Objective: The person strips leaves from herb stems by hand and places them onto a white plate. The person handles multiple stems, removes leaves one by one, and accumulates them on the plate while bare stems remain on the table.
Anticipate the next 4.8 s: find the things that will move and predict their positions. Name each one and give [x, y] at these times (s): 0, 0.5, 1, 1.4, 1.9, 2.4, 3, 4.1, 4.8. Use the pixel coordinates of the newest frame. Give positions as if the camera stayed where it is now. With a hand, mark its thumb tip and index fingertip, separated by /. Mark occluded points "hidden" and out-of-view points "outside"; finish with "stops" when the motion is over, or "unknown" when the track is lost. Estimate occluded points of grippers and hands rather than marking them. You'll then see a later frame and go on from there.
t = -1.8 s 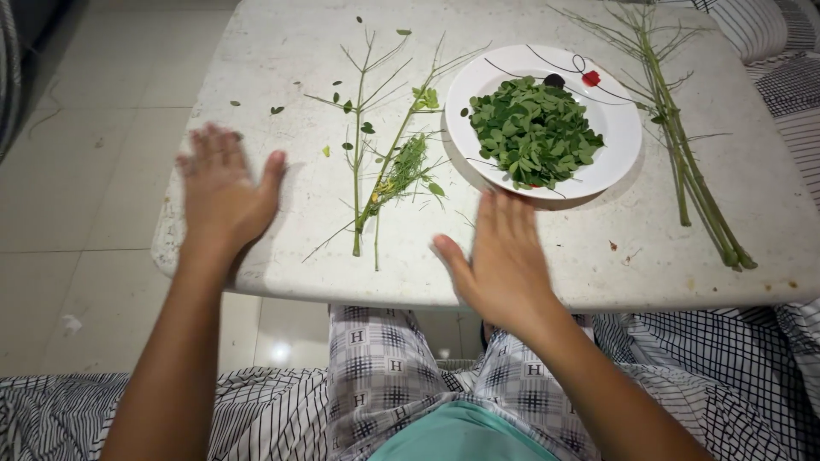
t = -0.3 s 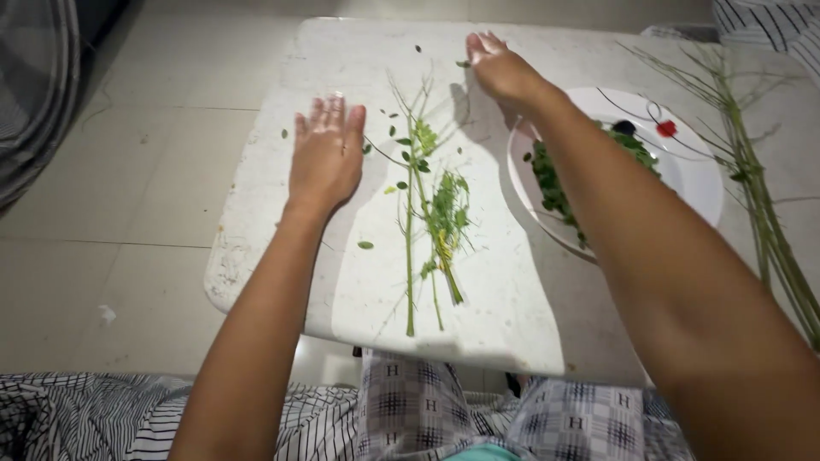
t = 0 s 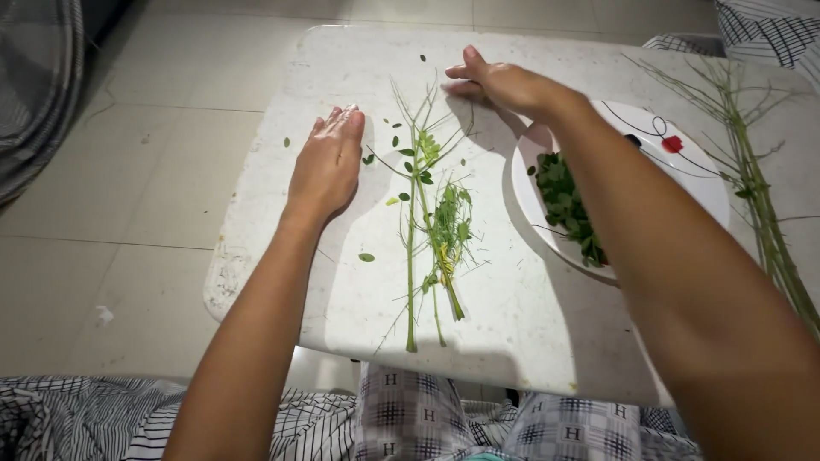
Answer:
left hand: [357, 112]/[357, 109] [333, 179]/[289, 155] [437, 229]/[397, 177] [517, 300]/[484, 271] [514, 213]/[518, 204] [507, 162]/[514, 153] [580, 117]/[583, 108] [607, 148]/[610, 141] [608, 129]/[607, 121]
right hand: [461, 51]/[448, 69] [510, 175]/[494, 145] [475, 289]/[479, 230] [585, 361]/[589, 296] [703, 289]/[715, 275] [662, 227]/[650, 217] [596, 172]/[589, 166] [642, 124]/[630, 120] [636, 125]/[623, 122]

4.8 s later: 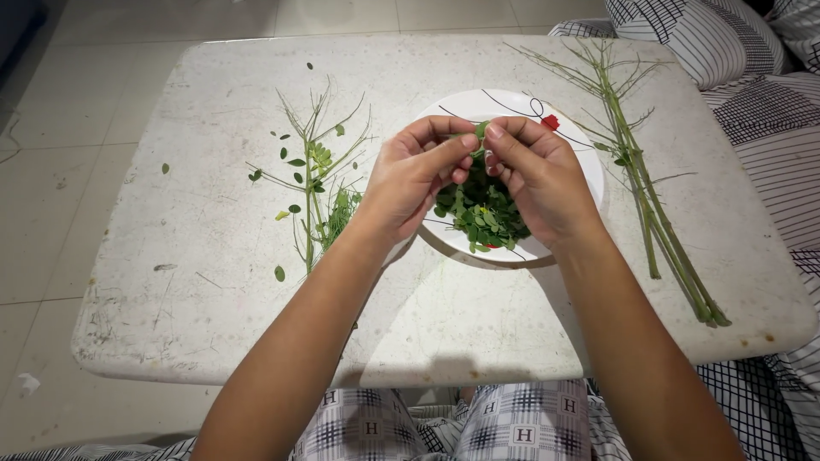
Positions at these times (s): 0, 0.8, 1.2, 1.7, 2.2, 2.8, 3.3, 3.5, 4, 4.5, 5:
small leafy sprig: [480, 134] [483, 139] [478, 136] [472, 135] [478, 138] [495, 132] [494, 131] [486, 134] [356, 190] hidden hidden
left hand: [470, 138]/[472, 129] [474, 149]/[478, 132] [472, 149]/[470, 124] [467, 140]/[467, 126] [474, 144]/[477, 121] [465, 143]/[470, 139] [440, 105]/[458, 116] [404, 91]/[421, 88] [331, 70]/[335, 55] [377, 92]/[379, 68] [452, 202]/[458, 187]
right hand: [497, 131]/[489, 128] [502, 131]/[497, 115] [491, 145]/[484, 140] [485, 150]/[483, 136] [486, 146]/[483, 136] [508, 127]/[509, 129] [503, 132]/[503, 133] [494, 135]/[493, 136] [367, 195]/[363, 186] [438, 162]/[434, 150] [529, 219]/[525, 206]

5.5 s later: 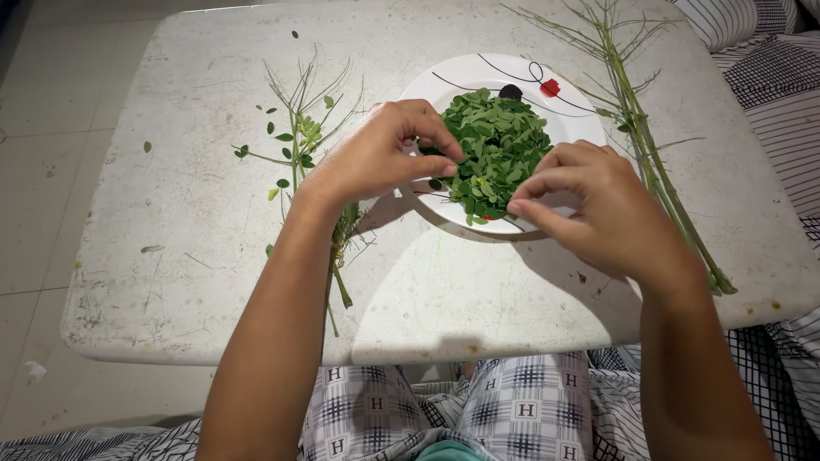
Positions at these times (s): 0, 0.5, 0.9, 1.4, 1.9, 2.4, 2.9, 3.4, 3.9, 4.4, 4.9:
small leafy sprig: [507, 205] [516, 158] [501, 138] [495, 132] [496, 119] [338, 198] hidden hidden hidden hidden hidden
small leafy sprig: hidden hidden hidden hidden hidden hidden hidden hidden hidden [484, 169] [485, 152]
left hand: [454, 174]/[456, 161] [486, 181]/[494, 149] [491, 141]/[497, 123] [489, 138]/[490, 121] [462, 123]/[473, 112] [345, 48]/[345, 29] [426, 124]/[432, 107] [450, 167]/[458, 153] [454, 190]/[462, 171] [470, 167]/[467, 162] [473, 143]/[476, 142]
right hand: [515, 212]/[519, 207] [537, 144]/[525, 147] [513, 135]/[504, 136] [506, 138]/[501, 133] [506, 119]/[505, 112] [342, 203]/[343, 192] [486, 164]/[475, 152] [510, 214]/[512, 193] [489, 220]/[493, 188] [516, 172]/[513, 159] [503, 183]/[511, 145]

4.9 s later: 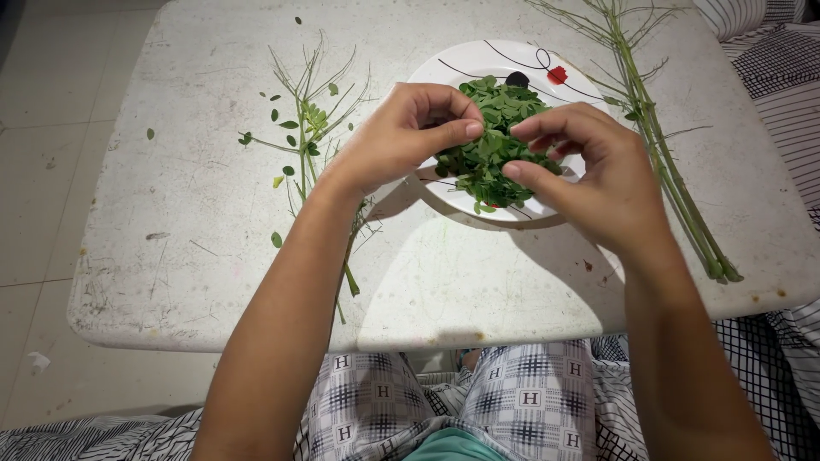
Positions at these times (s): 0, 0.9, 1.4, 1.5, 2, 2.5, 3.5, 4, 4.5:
small leafy sprig: [491, 141] [495, 141] [498, 143] [497, 144] [506, 138] [503, 128] [513, 128] [507, 121] [508, 123]
left hand: [479, 131]/[481, 131] [481, 142]/[481, 139] [479, 144]/[482, 143] [478, 140]/[483, 138] [495, 149]/[504, 104] [492, 132]/[501, 119] [499, 127]/[499, 124] [500, 125]/[503, 123] [492, 125]/[492, 122]
right hand: [508, 171]/[517, 133] [517, 139]/[516, 131] [526, 126]/[518, 125] [529, 126]/[519, 125] [526, 128]/[512, 125] [519, 133]/[513, 119] [530, 118]/[523, 122] [521, 120]/[509, 113] [527, 120]/[521, 117]

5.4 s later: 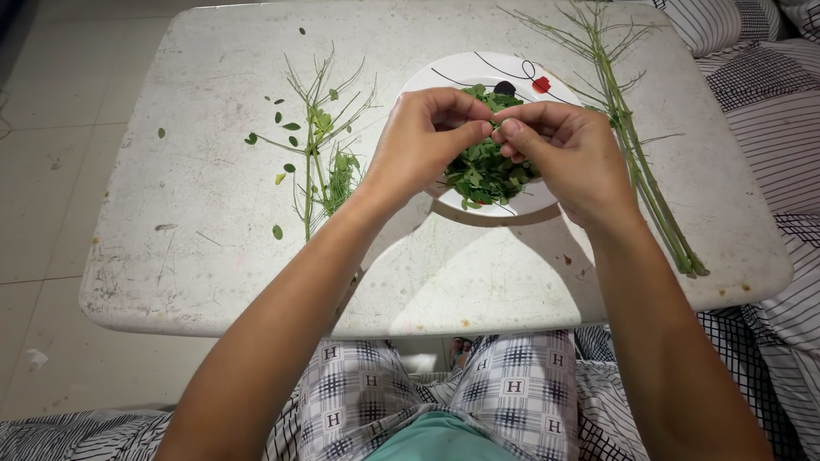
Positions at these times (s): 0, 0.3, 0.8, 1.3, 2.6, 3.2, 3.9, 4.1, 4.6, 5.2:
small leafy sprig: [495, 125] [493, 123] [479, 121] [344, 158] hidden hidden hidden hidden hidden hidden
small leafy sprig: hidden hidden hidden hidden [477, 139] [478, 129] [479, 129] [477, 128] [477, 122] [481, 118]
left hand: [487, 126]/[488, 121] [492, 127]/[492, 132] [469, 123]/[466, 125] [340, 157]/[346, 150] [462, 128]/[458, 134] [464, 126]/[465, 139] [471, 121]/[474, 130] [472, 122]/[473, 129] [466, 120]/[467, 124] [478, 120]/[477, 124]
right hand: [507, 126]/[499, 115] [503, 123]/[498, 116] [503, 108]/[496, 115] [472, 120]/[459, 110] [503, 146]/[494, 141] [494, 132]/[500, 131] [493, 121]/[487, 122] [490, 120]/[486, 121] [512, 105]/[498, 105] [489, 115]/[487, 115]

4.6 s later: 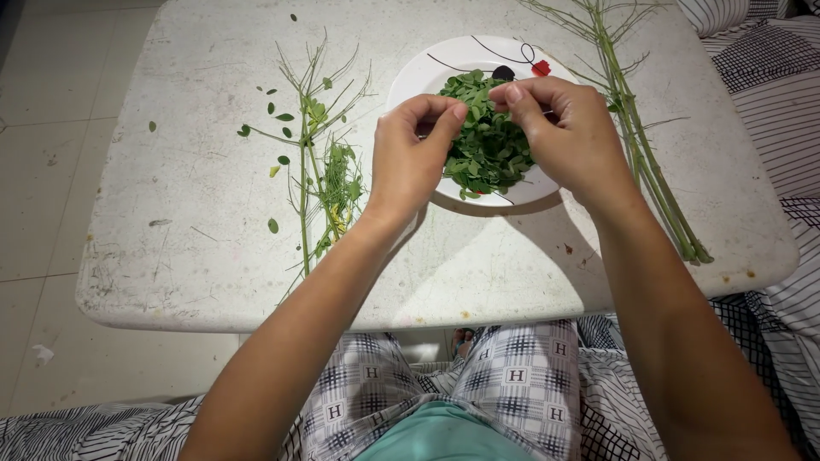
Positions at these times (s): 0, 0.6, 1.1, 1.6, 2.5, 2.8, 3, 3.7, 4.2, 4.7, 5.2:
small leafy sprig: [473, 110] [477, 106] [486, 105] [482, 100] [405, 109] [341, 157] hidden hidden hidden hidden hidden
light green leafy sprig: hidden hidden hidden hidden hidden hidden hidden [448, 128] [474, 100] [477, 97] [479, 105]
left hand: [462, 109]/[464, 112] [474, 108]/[474, 112] [480, 102]/[481, 100] [477, 95]/[482, 99] [402, 106]/[402, 115] [334, 165]/[338, 154] [380, 158]/[382, 142] [435, 128]/[430, 130] [448, 89]/[445, 92] [441, 91]/[441, 92] [447, 97]/[464, 98]
right hand: [508, 92]/[494, 93] [485, 103]/[483, 103] [492, 99]/[487, 98] [491, 99]/[488, 93] [491, 126]/[481, 116] [489, 140]/[476, 129] [481, 145]/[470, 138] [492, 136]/[484, 125] [517, 98]/[488, 106] [514, 110]/[499, 98] [514, 95]/[502, 90]

